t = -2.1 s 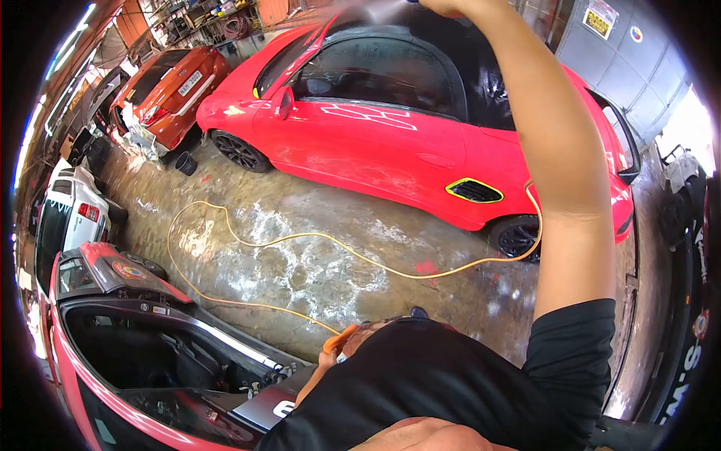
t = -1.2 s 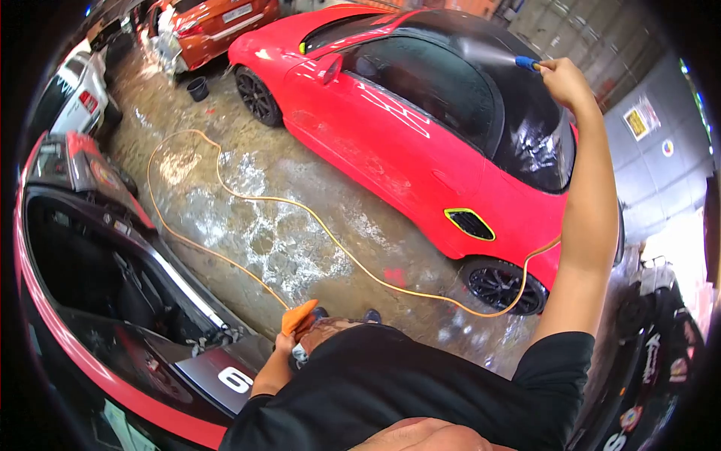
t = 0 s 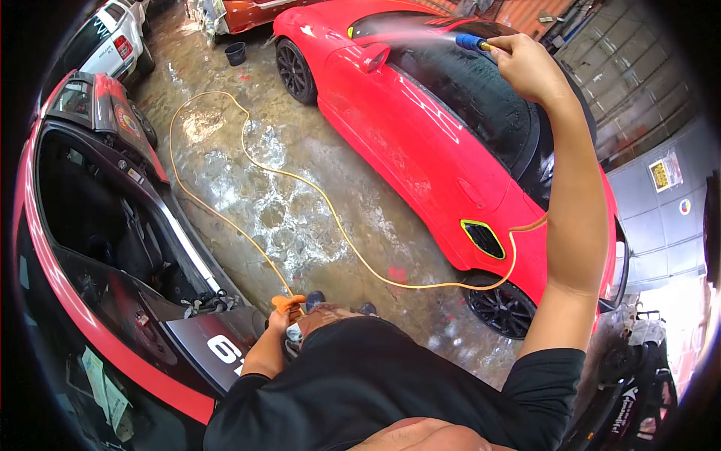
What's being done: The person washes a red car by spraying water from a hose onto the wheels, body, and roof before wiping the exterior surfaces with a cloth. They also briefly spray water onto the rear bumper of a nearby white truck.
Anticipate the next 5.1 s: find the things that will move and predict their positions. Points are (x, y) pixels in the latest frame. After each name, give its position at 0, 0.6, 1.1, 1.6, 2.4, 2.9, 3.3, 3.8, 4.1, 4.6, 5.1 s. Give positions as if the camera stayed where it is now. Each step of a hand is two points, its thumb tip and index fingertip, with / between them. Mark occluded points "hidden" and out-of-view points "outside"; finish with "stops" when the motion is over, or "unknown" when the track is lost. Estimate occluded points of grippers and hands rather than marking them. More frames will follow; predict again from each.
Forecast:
yellow hose with blue nozzle: (471, 43) (407, 96) (438, 246) (485, 350) (429, 267) (391, 185) (361, 124) (345, 129) (421, 179) (478, 248) (478, 317)
orange cloth: (287, 303) (287, 304) (292, 286) (336, 263) (314, 282) (245, 266) (266, 250) (270, 187) (289, 185) (381, 219) (394, 263)
left hand: (289, 305)/(295, 300) (288, 312)/(285, 311) (290, 290)/(295, 292) (335, 269)/(336, 267) (293, 285)/(292, 285) (253, 276)/(256, 274) (251, 255)/(252, 257) (264, 193)/(261, 199) (274, 186)/(274, 181) (366, 255)/(400, 270) (395, 300)/(401, 298)
right hand: (493, 50)/(489, 43) (428, 116)/(423, 103) (438, 282)/(444, 260) (473, 378)/(486, 366) (428, 288)/(433, 276) (392, 199)/(396, 193) (360, 132)/(363, 129) (336, 131)/(344, 133) (414, 180)/(415, 181) (469, 256)/(470, 258) (479, 317)/(473, 317)

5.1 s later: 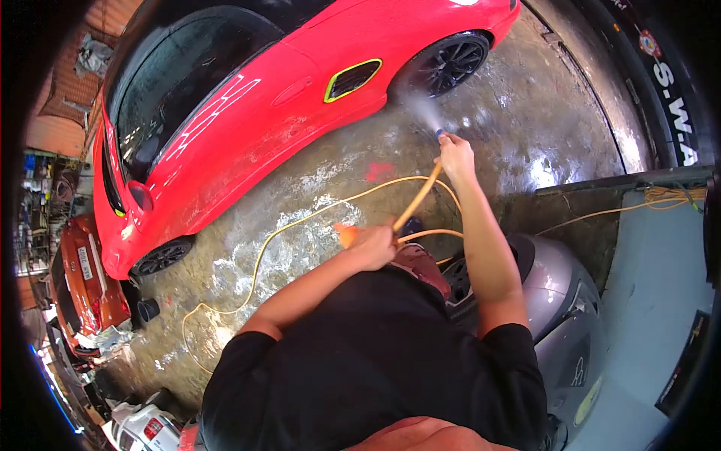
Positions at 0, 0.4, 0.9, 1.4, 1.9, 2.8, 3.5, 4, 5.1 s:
yellow hose with blue nozzle: (442, 135) (434, 118) (460, 66) (593, 33) (624, 7) (582, 10) outside (363, 47) (163, 308)
orange cloth: (346, 235) (364, 213) (411, 152) (370, 137) (411, 160) (433, 137) (418, 197) (385, 252) (367, 320)
left hand: (389, 243)/(390, 231) (404, 219)/(398, 205) (442, 170)/(445, 156) (371, 131)/(371, 133) (407, 144)/(404, 146) (433, 127)/(423, 143) (421, 211)/(415, 212) (387, 261)/(386, 261) (365, 319)/(371, 316)
right hand: (443, 136)/(440, 139) (433, 122)/(437, 119) (466, 67)/(464, 75) (610, 39)/(602, 36) unknown

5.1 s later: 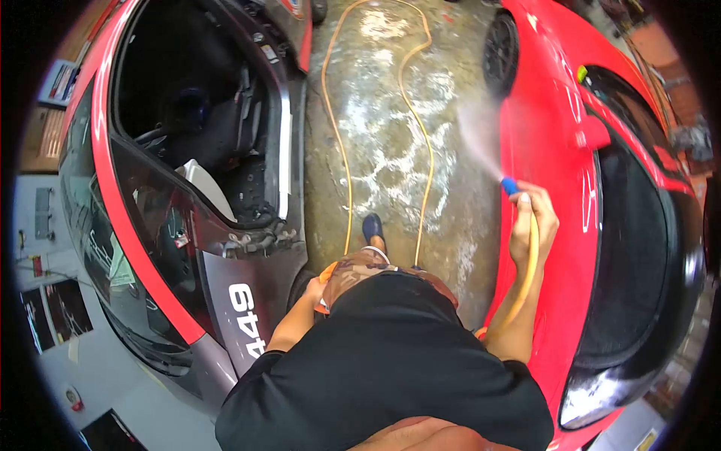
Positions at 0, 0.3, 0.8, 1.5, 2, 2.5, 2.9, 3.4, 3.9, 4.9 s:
yellow hose with blue nozzle: (510, 187) (450, 137) (394, 80) (409, 6) outside outside outside outside outside outside
orange cloth: (328, 272) (307, 229) (328, 152) (313, 119) (327, 35) (313, 48) outside outside outside outside
left hand: (330, 274)/(330, 275) (312, 221)/(307, 226) (313, 175)/(313, 173) (314, 113)/(312, 116) (318, 41)/(316, 42) (316, 44)/(316, 46) outside outside outside outside
right hand: (526, 195)/(517, 197) (461, 115)/(459, 130) (396, 64)/(397, 76) outside/(414, 6) outside outside outside outside outside outside

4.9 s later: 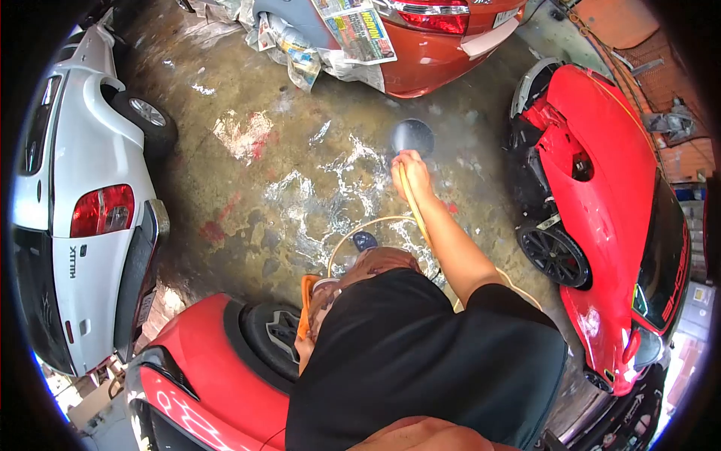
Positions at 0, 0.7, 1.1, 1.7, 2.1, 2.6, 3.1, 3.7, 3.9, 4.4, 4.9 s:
yellow hose with blue nozzle: (401, 160) (338, 167) (245, 178) (147, 227) (122, 277) (89, 297) (82, 329) (84, 337) (85, 347) (87, 360) (87, 359)
orange cloth: (306, 304) (237, 291) (225, 292) (201, 305) (166, 298) (146, 317) (151, 334) (140, 340) (143, 348) (144, 360) (133, 360)
left hand: (309, 329)/(309, 326) (230, 298)/(231, 295) (226, 306)/(228, 307) (196, 297)/(206, 302) (163, 293)/(171, 300) (140, 293)/(148, 302) (138, 322)/(146, 325) (129, 329)/(136, 331) (131, 335)/(138, 337) (133, 350)/(141, 352) (124, 346)/(132, 349)
right hand: (396, 164)/(396, 162) (335, 171)/(338, 170) (240, 172)/(245, 174) (144, 223)/(147, 224) (121, 272)/(123, 273) (88, 291)/(90, 293) (79, 323)/(81, 324) (81, 332)/(83, 333) (82, 342)/(84, 343) (84, 357)/(86, 357) (85, 356)/(86, 357)

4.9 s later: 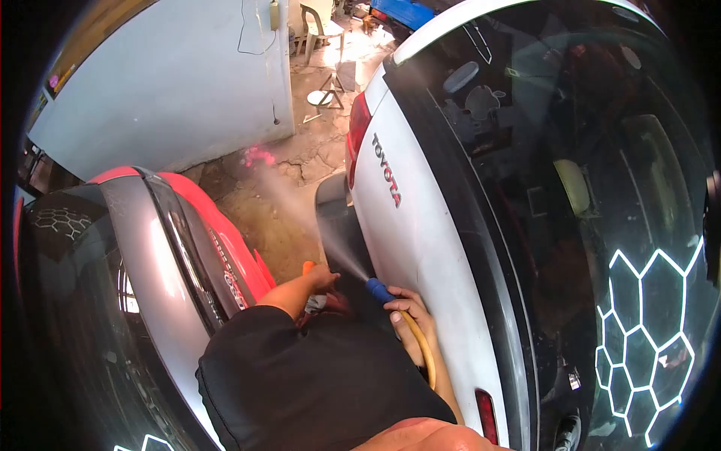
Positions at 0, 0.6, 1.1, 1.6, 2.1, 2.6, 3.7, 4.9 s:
yellow hose with blue nozzle: (380, 291) (334, 142) (317, 102) (310, 79) (313, 71) (317, 117) outside outside
orange cloth: (309, 268) (276, 212) (215, 27) hidden outside (265, 52) hidden (393, 426)
left hand: (341, 278)/(328, 277) (287, 200)/(282, 205) outside unknown
right hand: (393, 314)/(388, 308) (340, 152)/(338, 156) (320, 106)/(321, 110) (309, 80)/(312, 84) (308, 73)/(310, 77) (316, 114)/(319, 119) outside outside

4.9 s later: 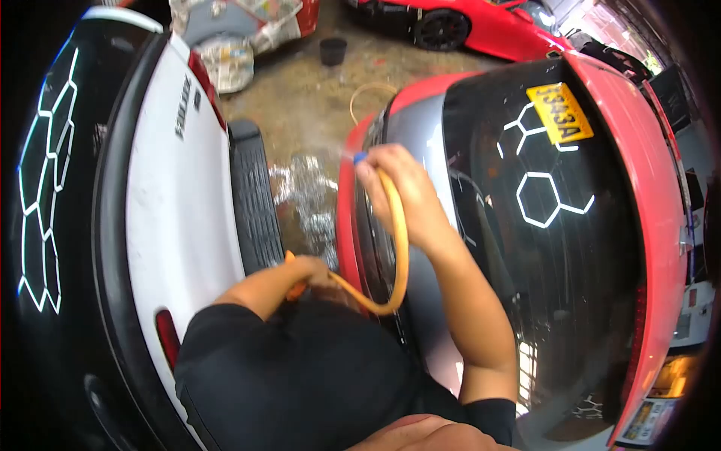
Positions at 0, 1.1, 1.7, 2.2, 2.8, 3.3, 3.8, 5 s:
yellow hose with blue nozzle: (362, 159) (361, 66) (381, 46) (466, 76) (464, 83) (481, 82) (497, 81) (525, 78)
orange cloth: (294, 282) (306, 110) (292, 66) (339, 60) (328, 54) (372, 33) (433, 23) (489, 37)
left hand: (340, 289)/(316, 282) (313, 103)/(311, 104) (309, 48)/(308, 49) (347, 54)/(345, 53) (334, 49)/(331, 53) (380, 31)/(377, 34) (439, 22)/(434, 23) (494, 40)/(491, 39)
right hand: (362, 172)/(371, 168) (361, 39)/(371, 42) (379, 27)/(380, 30) (459, 55)/(458, 61) (465, 65)/(463, 71) (469, 60)/(471, 67) (494, 64)/(496, 69) (504, 88)/(502, 90)

